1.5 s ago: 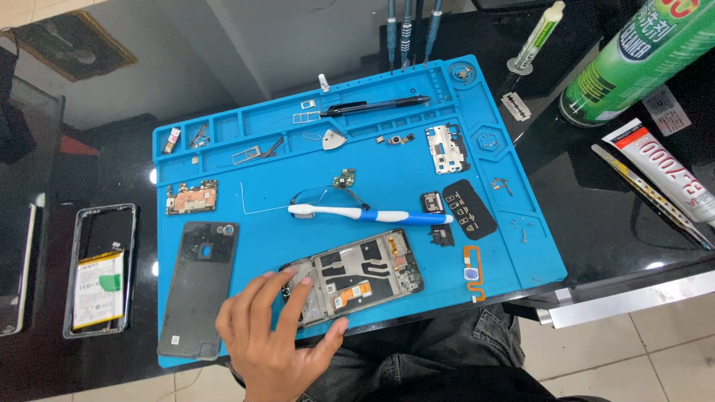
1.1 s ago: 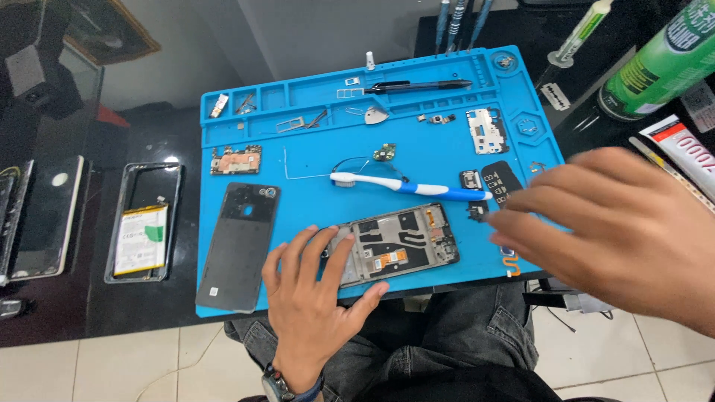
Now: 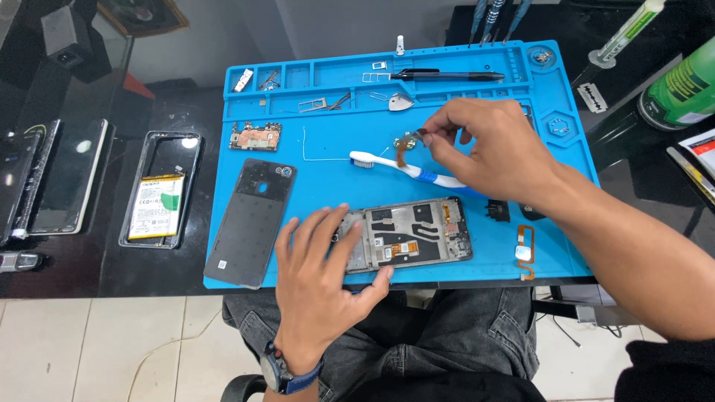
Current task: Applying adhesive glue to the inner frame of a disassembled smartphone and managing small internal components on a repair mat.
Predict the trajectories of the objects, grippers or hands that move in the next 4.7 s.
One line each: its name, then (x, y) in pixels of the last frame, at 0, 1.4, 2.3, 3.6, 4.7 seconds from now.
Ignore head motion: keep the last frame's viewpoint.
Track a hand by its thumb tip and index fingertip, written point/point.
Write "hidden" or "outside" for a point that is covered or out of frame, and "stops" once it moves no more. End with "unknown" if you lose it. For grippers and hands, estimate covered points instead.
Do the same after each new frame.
smartphone inner frame: (402, 234) (404, 234) (407, 236) (406, 232) (362, 159)
dark flex ribbon cable: (411, 138) (407, 159) (417, 140) (414, 158) (414, 158)
left hand: (388, 267)/(359, 232) (412, 282)/(375, 213) (406, 273)/(379, 218) (366, 280)/(380, 197) (379, 162)/(388, 78)
right hand: (428, 141)/(425, 136) (429, 166)/(425, 155) (437, 150)/(430, 133) (580, 94)/(595, 113) (579, 107)/(597, 125)

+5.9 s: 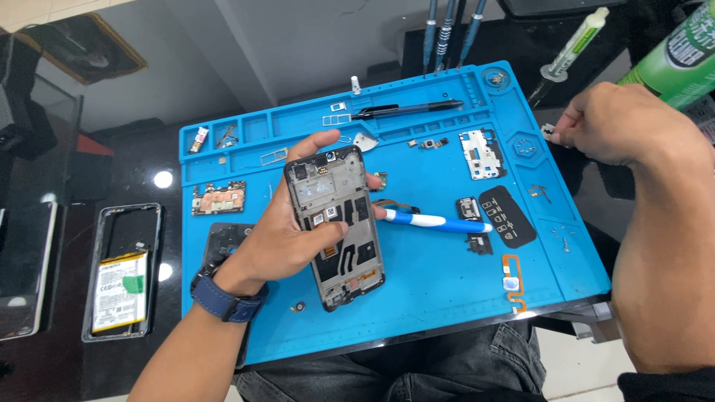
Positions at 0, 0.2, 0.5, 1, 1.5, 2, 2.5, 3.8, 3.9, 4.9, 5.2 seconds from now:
smartphone inner frame: (335, 227) (323, 219) (338, 229) (336, 364) (336, 384) (341, 372) (397, 300) (403, 290) stops
double-edge razor blade: (550, 132) (550, 134) (551, 134) (559, 137) (564, 147) (625, 253) (423, 321) hidden hidden hidden hidden
left hand: (349, 223)/(339, 135) (337, 210)/(315, 134) (344, 235)/(313, 156) (358, 363)/(255, 378) (369, 399)/outside outside (434, 362)/(392, 347) (440, 393)/(391, 341) stops
right hand: (554, 138)/(562, 143) (552, 143)/(565, 136) (560, 141)/(562, 150) (568, 148)/(565, 135) (578, 153)/(577, 161) (616, 310)/(638, 258) (448, 326)/(435, 315) (372, 312)/(366, 302) (377, 312)/(355, 292) (366, 319)/(360, 309) (365, 321)/(359, 309)

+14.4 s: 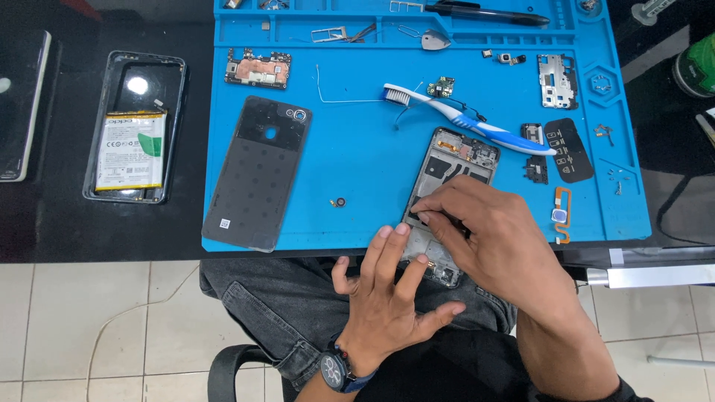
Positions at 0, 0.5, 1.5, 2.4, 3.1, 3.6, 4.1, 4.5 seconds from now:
double-edge razor blade: hidden hidden (413, 224) hidden (424, 226) (433, 231) hidden hidden
left hand: (462, 309)/(425, 254) (462, 308)/(424, 252) (463, 309)/(424, 252) (462, 309)/(424, 254) (429, 252)/(412, 225) (431, 236)/(422, 237) (397, 289)/(390, 293) (427, 280)/(413, 270)
right hand: (423, 219)/(416, 208) (424, 220)/(416, 211) (424, 221)/(413, 215) (425, 218)/(416, 212) (436, 223)/(421, 214) (443, 231)/(426, 223) (433, 213)/(424, 208) (426, 219)/(418, 214)

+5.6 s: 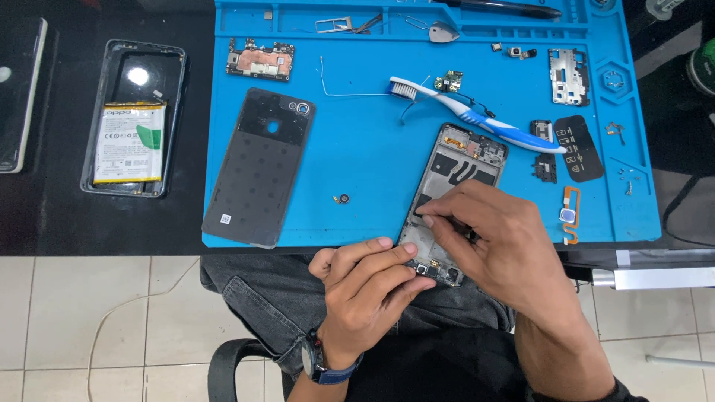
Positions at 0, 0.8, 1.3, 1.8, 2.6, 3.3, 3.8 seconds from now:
right hand: (427, 220)/(423, 213) (426, 219)/(420, 212) (426, 215)/(420, 209) (425, 214)/(417, 206) (435, 201)/(435, 193) (434, 203)/(430, 197) (434, 203)/(432, 198)

